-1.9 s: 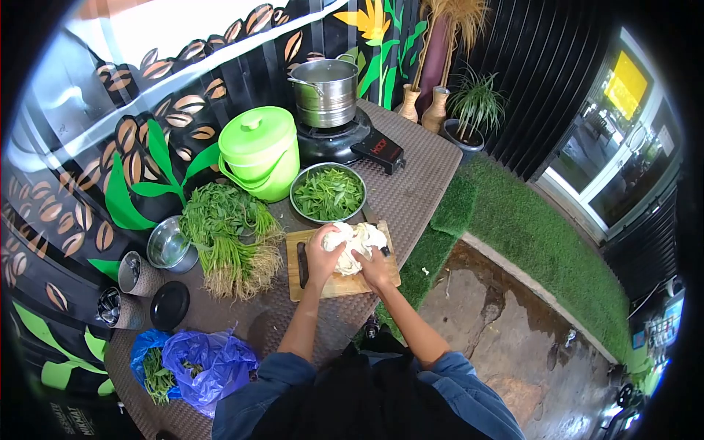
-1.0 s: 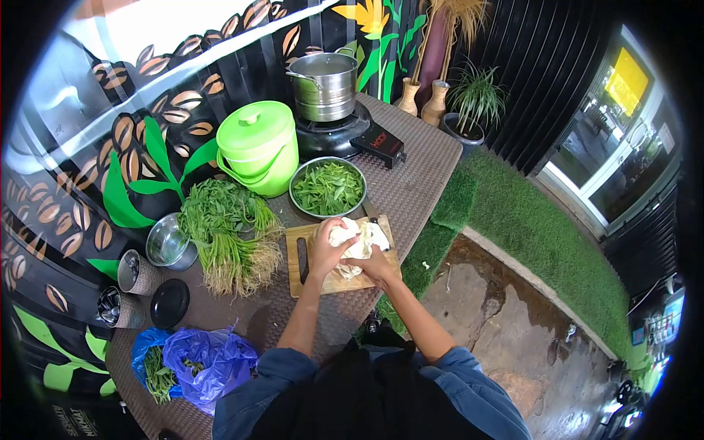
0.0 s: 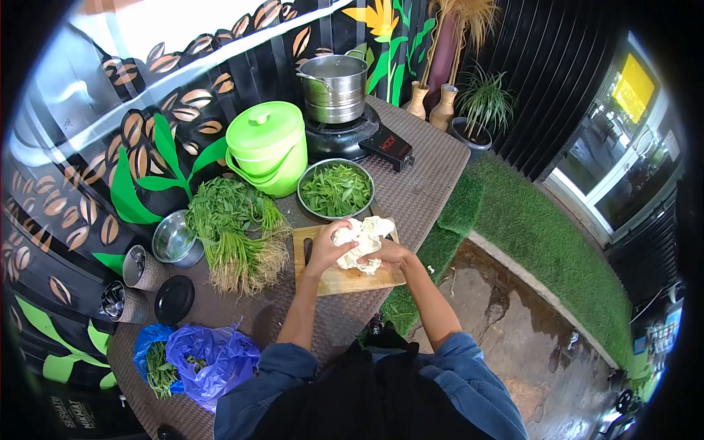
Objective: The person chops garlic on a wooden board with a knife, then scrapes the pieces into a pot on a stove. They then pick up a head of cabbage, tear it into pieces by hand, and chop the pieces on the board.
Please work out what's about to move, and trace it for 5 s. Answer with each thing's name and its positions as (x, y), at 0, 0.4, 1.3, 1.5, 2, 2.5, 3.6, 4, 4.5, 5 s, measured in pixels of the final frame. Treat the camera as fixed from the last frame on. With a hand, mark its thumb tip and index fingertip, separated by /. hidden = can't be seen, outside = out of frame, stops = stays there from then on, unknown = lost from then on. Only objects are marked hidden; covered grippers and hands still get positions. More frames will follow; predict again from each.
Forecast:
large white cabbage chunk: (351, 239) (348, 242) (333, 243) (322, 241) (331, 192) (331, 198) stops
leafy white cabbage piece: (374, 235) (375, 236) (382, 246) (387, 252) (375, 253) (366, 246) (352, 252) (358, 252) (354, 254) (346, 262)
black-handled knife: (386, 217) (386, 217) (386, 217) (386, 217) (386, 217) (386, 217) (395, 221) (381, 247) (356, 278) (359, 268)
left hand: (357, 242)/(351, 227) (353, 243)/(348, 227) (332, 244)/(319, 226) (317, 237)/(301, 225) (322, 179)/(311, 177) (323, 204)/(304, 191) (351, 269)/(348, 259) (351, 263)/(347, 242) (349, 263)/(339, 242) (349, 264)/(344, 247)
right hand: (359, 258)/(357, 237) (372, 263)/(365, 242) (375, 250)/(373, 237) (381, 251)/(385, 243) (368, 254)/(369, 251) (364, 246)/(371, 234) (390, 236)/(397, 235) (387, 267)/(388, 271) (365, 287)/(374, 289) (359, 275)/(369, 273)

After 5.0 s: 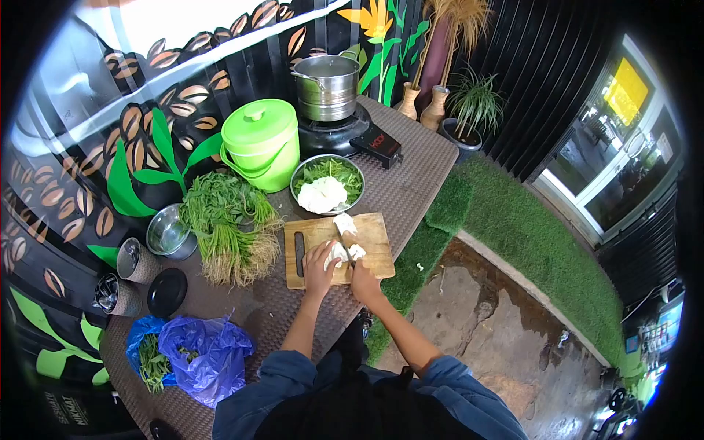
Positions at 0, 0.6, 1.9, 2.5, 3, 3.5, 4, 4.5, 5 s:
leafy white cabbage piece: (336, 254) (310, 248) (294, 255) stops
black-handled knife: (348, 252) (352, 263) (368, 251) (360, 252) (358, 254) (355, 248) (357, 253) (354, 249) (353, 245)
left hand: (339, 256)/(334, 239) (312, 248)/(302, 233) (350, 256)/(347, 247) stops
right hand: (348, 266)/(358, 265) (358, 278)/(366, 278) (371, 268)/(377, 270) (360, 271)/(370, 272) (359, 273)/(369, 274) (357, 266)/(366, 269) stops

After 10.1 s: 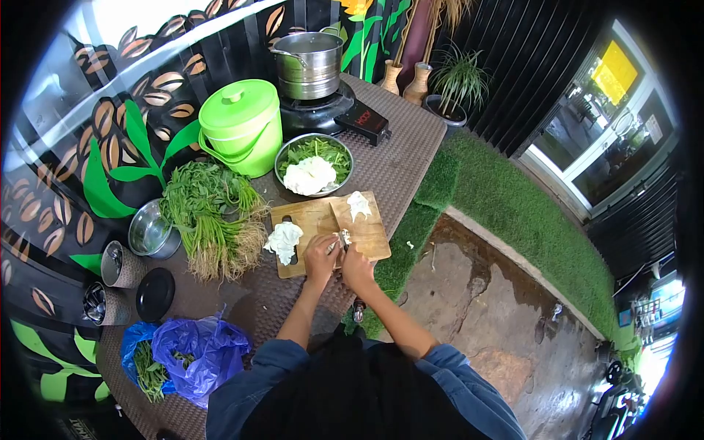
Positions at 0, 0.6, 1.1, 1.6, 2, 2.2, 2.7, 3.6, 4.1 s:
right hand: (342, 250)/(352, 250) (341, 254)/(353, 250) (341, 248)/(352, 247) (341, 254)/(350, 252) (347, 255)/(353, 252) (349, 262)/(360, 262) (347, 249)/(359, 245) (344, 255)/(355, 255) (344, 252)/(354, 251)

